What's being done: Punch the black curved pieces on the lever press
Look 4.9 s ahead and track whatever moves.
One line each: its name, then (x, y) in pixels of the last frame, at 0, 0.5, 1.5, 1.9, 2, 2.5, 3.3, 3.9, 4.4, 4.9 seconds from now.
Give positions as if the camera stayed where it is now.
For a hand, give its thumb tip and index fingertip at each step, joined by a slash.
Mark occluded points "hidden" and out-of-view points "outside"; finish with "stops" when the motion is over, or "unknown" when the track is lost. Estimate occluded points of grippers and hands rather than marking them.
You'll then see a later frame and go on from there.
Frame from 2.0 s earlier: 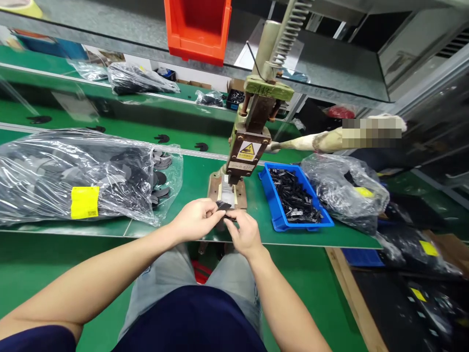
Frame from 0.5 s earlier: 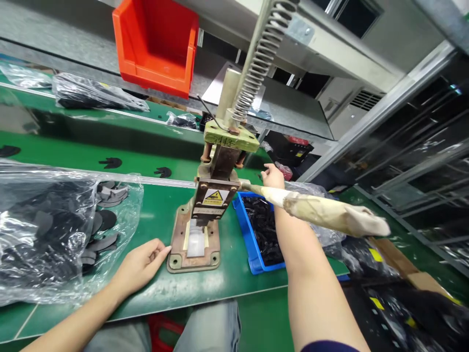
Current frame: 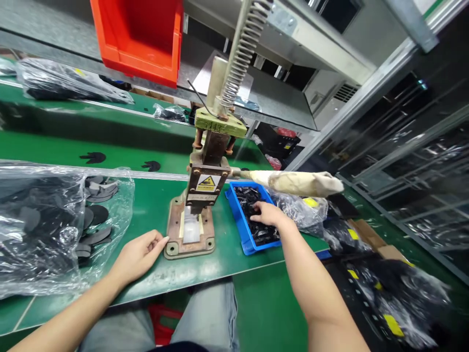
tape-wrapped press lever: (293, 182) (293, 182) (293, 182) (293, 182) (293, 182) (293, 182) (243, 226) (241, 220) stops
small black strap: hidden hidden (199, 262) (194, 266) (193, 266) (180, 227) (187, 218) hidden hidden hidden
black curved piece: hidden hidden hidden hidden hidden hidden hidden (106, 186) (131, 202) (169, 218)
left hand: (167, 240)/(161, 247) (166, 241)/(160, 248) (200, 273)/(203, 258) (194, 276)/(196, 264) (194, 274)/(194, 266) (179, 230)/(177, 227) (186, 220)/(190, 220) (99, 199)/(103, 187) (131, 208)/(125, 207) (171, 222)/(159, 223)
right hand: (250, 210)/(253, 206) (247, 218)/(250, 213) (209, 256)/(205, 259) (203, 257)/(199, 262) (202, 258)/(197, 262) (241, 226)/(240, 213) (235, 253)/(238, 261) (235, 251)/(237, 256) stops

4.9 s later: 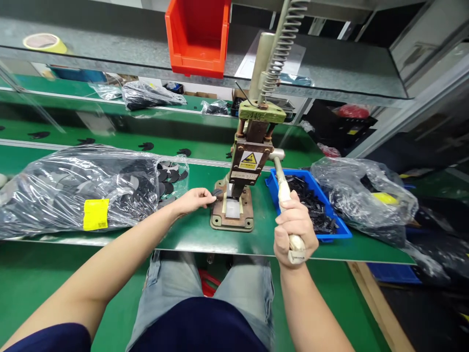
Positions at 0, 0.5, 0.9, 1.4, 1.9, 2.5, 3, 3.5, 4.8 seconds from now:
tape-wrapped press lever: (286, 198) (286, 198) (286, 197) (285, 195) (284, 195) (283, 194) (282, 193) (281, 193) (346, 148)
black curved piece: (217, 194) (228, 197) (229, 197) (230, 195) (231, 195) (231, 195) (231, 195) (231, 195) (236, 222)
black curved piece: hidden hidden hidden hidden (177, 171) (190, 184) (212, 191) (224, 192) (222, 220)
left hand: (218, 200)/(208, 200) (236, 195)/(225, 195) (235, 197)/(228, 195) (233, 195)/(231, 196) (183, 176)/(173, 169) (190, 188)/(192, 180) (216, 195)/(210, 197) (228, 196)/(222, 196) (233, 221)/(222, 223)

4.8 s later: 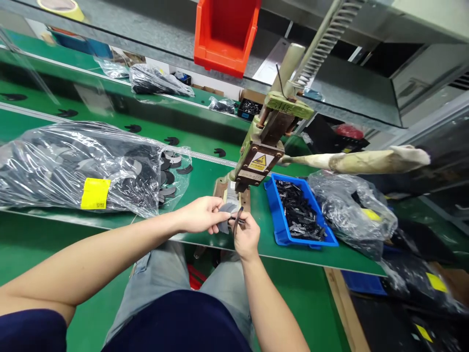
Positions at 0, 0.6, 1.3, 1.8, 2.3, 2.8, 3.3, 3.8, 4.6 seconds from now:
small black strap: (234, 219) (236, 220) (252, 223) hidden hidden hidden hidden hidden hidden
black curved piece: (238, 218) (231, 211) (244, 225) hidden hidden hidden hidden hidden hidden
small black strap: hidden hidden hidden hidden hidden (293, 210) (298, 215) (249, 239) (230, 194)
left hand: (237, 217)/(225, 218) (234, 212)/(225, 209) (234, 217)/(225, 222) (217, 222)/(209, 227) (216, 221)/(209, 227) (217, 223)/(210, 227) (217, 220)/(210, 225) (239, 245)/(239, 236) (227, 195)/(228, 196)

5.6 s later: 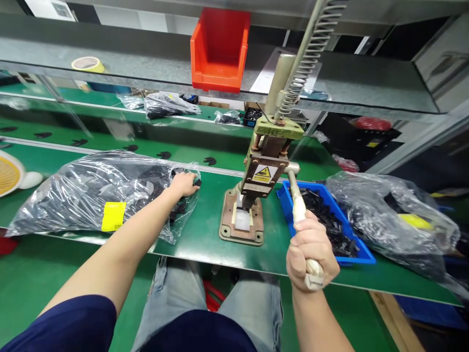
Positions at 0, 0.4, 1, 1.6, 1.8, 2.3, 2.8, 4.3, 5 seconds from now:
black curved piece: (197, 182) (207, 186) (239, 204) (240, 208) stops
black curved piece: hidden hidden hidden hidden hidden hidden (186, 179) (229, 201) (232, 206)
left hand: (199, 187)/(196, 180) (211, 193)/(204, 190) (240, 206)/(231, 203) (245, 209)/(235, 206) (246, 210)/(239, 206) (199, 183)/(196, 179) (187, 188)/(182, 179) (230, 195)/(231, 200) (237, 207)/(231, 207)

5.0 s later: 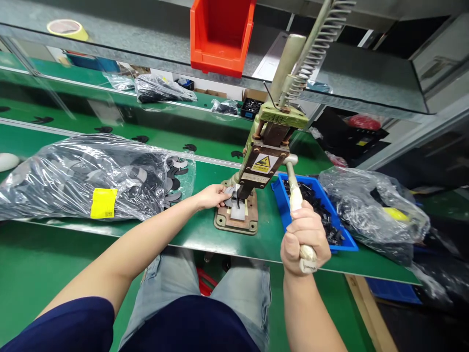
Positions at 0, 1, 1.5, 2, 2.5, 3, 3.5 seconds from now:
tape-wrapped press lever: (297, 200) (297, 199) (376, 160) stops
small black strap: hidden hidden (228, 207) (244, 231) (245, 232) (246, 234) hidden
black curved piece: (239, 199) (239, 199) (232, 207) (241, 231) (240, 229) (240, 223) (239, 235)
black curved piece: (229, 196) (229, 196) (220, 206) (228, 227) (229, 223) hidden hidden
left hand: (234, 197)/(227, 197) (236, 198)/(230, 198) (230, 203)/(219, 206) (243, 226)/(230, 230) (240, 222)/(230, 224) (242, 228)/(225, 236) (244, 234)/(236, 227)
right hand: (287, 231)/(291, 240) (291, 231)/(294, 240) (270, 205)/(280, 191) (237, 230)/(236, 229) (242, 234)/(241, 229) (243, 237)/(241, 231) (246, 246)/(243, 240)

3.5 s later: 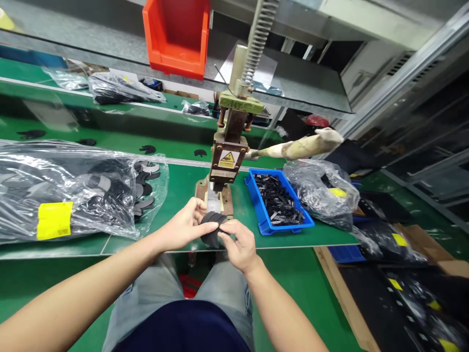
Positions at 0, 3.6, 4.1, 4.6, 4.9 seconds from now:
black curved piece: (213, 226) hidden (260, 164) stops
small black strap: hidden hidden hidden (278, 209) (278, 198)

